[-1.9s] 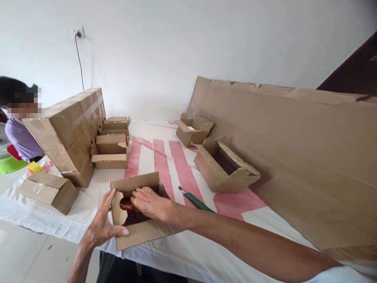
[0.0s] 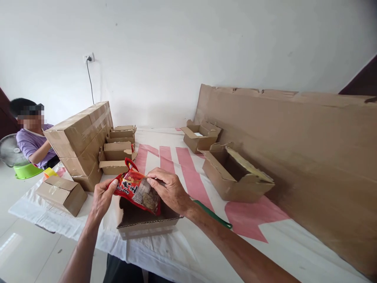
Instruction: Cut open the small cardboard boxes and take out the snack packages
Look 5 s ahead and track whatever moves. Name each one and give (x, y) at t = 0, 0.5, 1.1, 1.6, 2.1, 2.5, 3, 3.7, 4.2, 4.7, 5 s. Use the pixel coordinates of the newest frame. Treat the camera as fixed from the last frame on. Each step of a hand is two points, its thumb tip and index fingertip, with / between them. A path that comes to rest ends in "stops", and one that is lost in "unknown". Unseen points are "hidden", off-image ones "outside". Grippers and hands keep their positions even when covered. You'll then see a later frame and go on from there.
red snack packet: (137, 189) (146, 189) (141, 184) (141, 178) (143, 176) (144, 167) (135, 159) (137, 160) (138, 138) (97, 112) (118, 144)
left hand: (118, 179)/(122, 184) (130, 167)/(128, 179) (132, 157)/(127, 169) (132, 152)/(129, 162) (130, 152)/(130, 157) (133, 167)/(132, 168) (127, 155)/(124, 161) (128, 156)/(126, 161) (136, 148)/(130, 142) (106, 128)/(95, 122) (115, 155)/(109, 148)
right hand: (149, 178)/(146, 183) (146, 173)/(143, 171) (149, 174)/(149, 183) (148, 173)/(144, 179) (152, 172)/(147, 177) (153, 166)/(147, 170) (144, 156)/(140, 160) (144, 156)/(141, 161) (152, 143)/(147, 148) (164, 179)/(165, 189) (160, 188)/(163, 196)

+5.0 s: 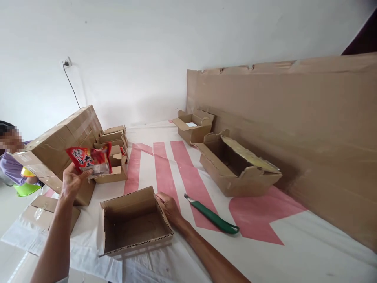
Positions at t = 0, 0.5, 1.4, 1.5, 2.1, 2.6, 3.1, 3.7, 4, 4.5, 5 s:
small cardboard box: (135, 224) (135, 224) (135, 224) (135, 224) (135, 224) (135, 224) (135, 224) (135, 224) (135, 224) (124, 195) (113, 167)
red snack packet: (91, 160) (112, 186) (113, 175) (112, 176) (115, 163) (117, 158) (116, 161) (113, 164) (113, 164) (113, 164) hidden
left hand: (94, 171)/(88, 163) (100, 187)/(107, 184) (110, 185)/(106, 181) (111, 183)/(107, 180) (116, 169)/(112, 167) (118, 163)/(114, 161) (114, 168)/(114, 164) (112, 196)/(111, 194) (143, 266)/(141, 231) (112, 207)/(115, 210) (103, 173)/(105, 167)

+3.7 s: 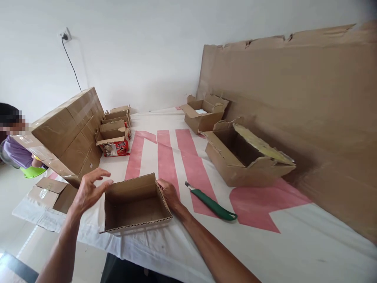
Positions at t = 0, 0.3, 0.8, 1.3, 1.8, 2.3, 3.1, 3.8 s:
small cardboard box: (135, 204) (135, 204) (124, 180) (114, 153) (113, 149) (112, 155) stops
green utility knife: (211, 204) (211, 204) (211, 204) (211, 204) (211, 204) (211, 204) (197, 191) (207, 191)
left hand: (112, 180)/(112, 178) (140, 242)/(140, 213) (112, 191)/(116, 194) (103, 159)/(106, 153) (121, 163)/(120, 166) (127, 185)/(129, 182) outside (147, 226)/(147, 212)
right hand: (155, 185)/(161, 191) (155, 185)/(161, 191) (154, 186)/(155, 192) (154, 184)/(155, 190) (156, 182)/(157, 188) (156, 183)/(153, 186) (185, 190)/(180, 185) (208, 198)/(207, 195)

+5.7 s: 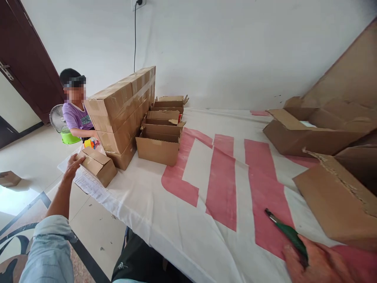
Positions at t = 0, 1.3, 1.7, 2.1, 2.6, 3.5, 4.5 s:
green utility knife: hidden (291, 235) (257, 218) (224, 200) (228, 199) (196, 191) (273, 201)
small cardboard box: (98, 167) (190, 206) (188, 209) (185, 207) (179, 205) stops
left hand: (85, 155)/(80, 154) (153, 193)/(151, 190) (155, 195)/(153, 189) (153, 193)/(152, 188) (152, 193)/(151, 188) (152, 193)/(151, 188) (150, 190)/(152, 185)

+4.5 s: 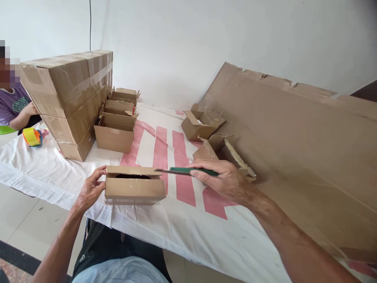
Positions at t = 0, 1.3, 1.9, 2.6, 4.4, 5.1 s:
green utility knife: (188, 171) (187, 187) stops
small cardboard box: (134, 186) (129, 179) (133, 186) (135, 189) (135, 190) (123, 183)
green and white drink carton: hidden (135, 185) (135, 185) (135, 185) (127, 190) (141, 173)
left hand: (109, 180)/(111, 175) (114, 187)/(109, 151) (116, 196)/(115, 156) (120, 190)/(114, 165) (125, 203)/(113, 165) (112, 192)/(103, 159)
right hand: (188, 170)/(184, 173) (149, 199)/(150, 155) (147, 199)/(149, 161) (155, 186)/(156, 166) (134, 193)/(130, 189) (149, 185)/(142, 171)

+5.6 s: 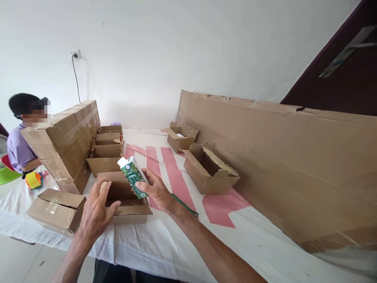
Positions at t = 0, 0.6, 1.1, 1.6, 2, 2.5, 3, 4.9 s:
green and white drink carton: (134, 177) (127, 164) (129, 155) (130, 161) (131, 162) (131, 163) (131, 161) (149, 177)
left hand: (117, 201)/(114, 182) (128, 182)/(129, 165) (130, 173)/(132, 159) (131, 177)/(133, 165) (132, 176)/(133, 164) (132, 175)/(134, 165) (132, 175)/(131, 160) (118, 163)/(117, 165)
right hand: (134, 183)/(134, 177) (131, 172)/(130, 155) (131, 162)/(131, 150) (132, 168)/(131, 157) (133, 168)/(132, 157) (133, 169)/(131, 159) (133, 167)/(132, 156) (147, 179)/(147, 172)

